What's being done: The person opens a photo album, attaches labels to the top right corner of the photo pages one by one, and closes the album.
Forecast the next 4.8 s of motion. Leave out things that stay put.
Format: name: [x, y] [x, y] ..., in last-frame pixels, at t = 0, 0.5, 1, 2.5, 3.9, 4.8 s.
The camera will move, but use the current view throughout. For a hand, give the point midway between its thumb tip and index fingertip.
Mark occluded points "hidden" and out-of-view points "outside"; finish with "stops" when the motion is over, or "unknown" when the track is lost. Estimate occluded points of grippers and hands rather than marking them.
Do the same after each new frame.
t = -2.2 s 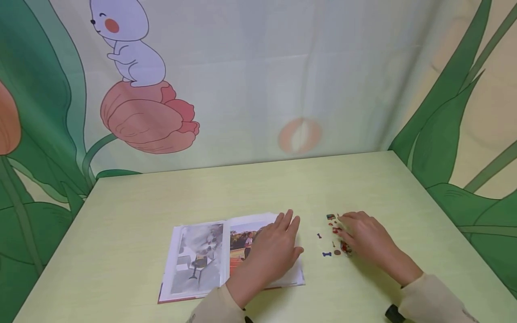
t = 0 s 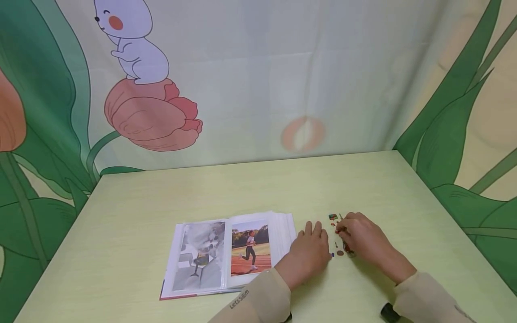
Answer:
small red sticker: [338, 231] [338, 231] [338, 231] [346, 227] [346, 228] [331, 217]
left hand: [314, 233] [314, 234] [317, 234] [317, 233] [314, 233] [276, 225]
right hand: [325, 226] [326, 223] [326, 223] [331, 221] [332, 222] [320, 214]

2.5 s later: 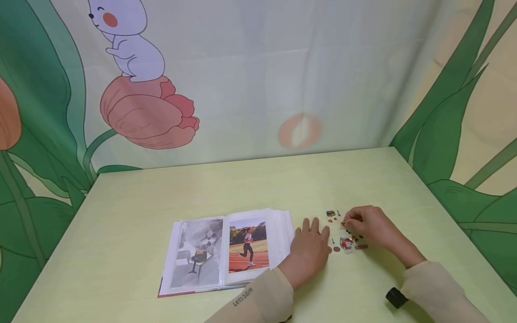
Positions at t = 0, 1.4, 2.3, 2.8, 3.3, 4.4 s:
small red sticker: [343, 223] [343, 224] [329, 214] [300, 210] [273, 210] [223, 216]
left hand: [314, 230] [311, 229] [273, 222] [240, 227] [223, 230] [206, 236]
right hand: [329, 218] [329, 219] [317, 210] [291, 206] [267, 204] [221, 208]

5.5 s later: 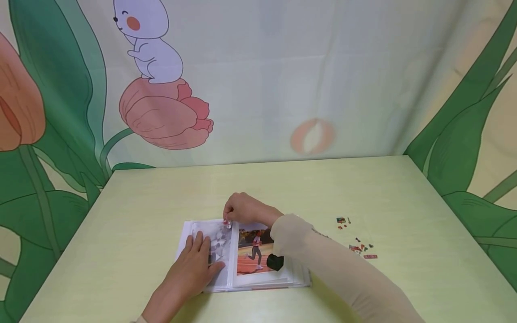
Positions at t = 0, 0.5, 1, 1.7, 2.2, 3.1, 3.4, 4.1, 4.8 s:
right hand: [224, 212] [225, 214] [224, 214] [224, 208] [226, 227] [226, 222] [227, 219] [223, 228] [227, 220]

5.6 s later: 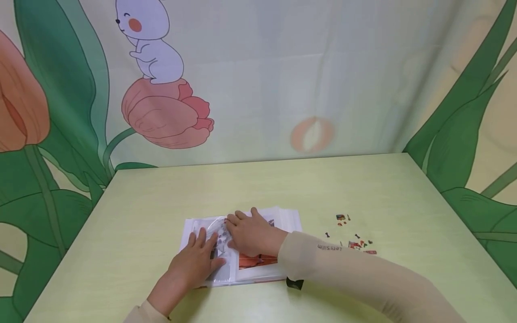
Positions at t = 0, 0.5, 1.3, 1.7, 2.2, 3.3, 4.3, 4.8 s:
right hand: [225, 225] [227, 220] [225, 228] [226, 222] [225, 223] [224, 226] [229, 215] [248, 202]

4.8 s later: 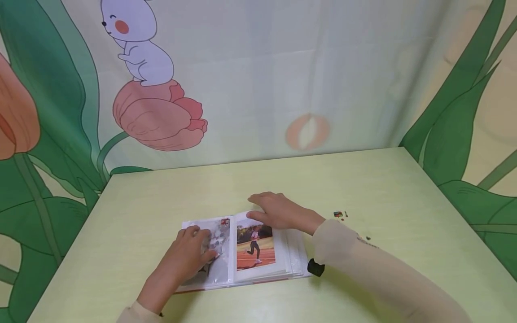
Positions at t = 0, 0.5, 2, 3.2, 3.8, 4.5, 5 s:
left hand: [213, 233] [216, 222] [262, 213] [313, 223] [322, 230] [316, 237] [316, 236]
right hand: [244, 202] [265, 197] [325, 208] [335, 226] [333, 233] stops

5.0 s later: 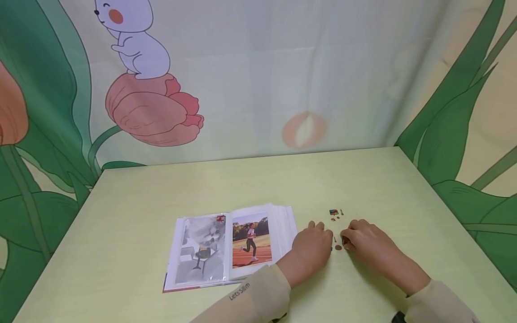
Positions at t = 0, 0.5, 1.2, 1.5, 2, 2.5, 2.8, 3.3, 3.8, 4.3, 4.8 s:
larger red and white sticker: [345, 240] [345, 241] [346, 242] [346, 242] [345, 242] [347, 243] [347, 244] [348, 244] [353, 246] [359, 245] [358, 247]
right hand: [329, 233] [329, 233] [328, 233] [328, 234] [328, 234] [330, 231] [330, 230] [333, 232] [340, 236] stops

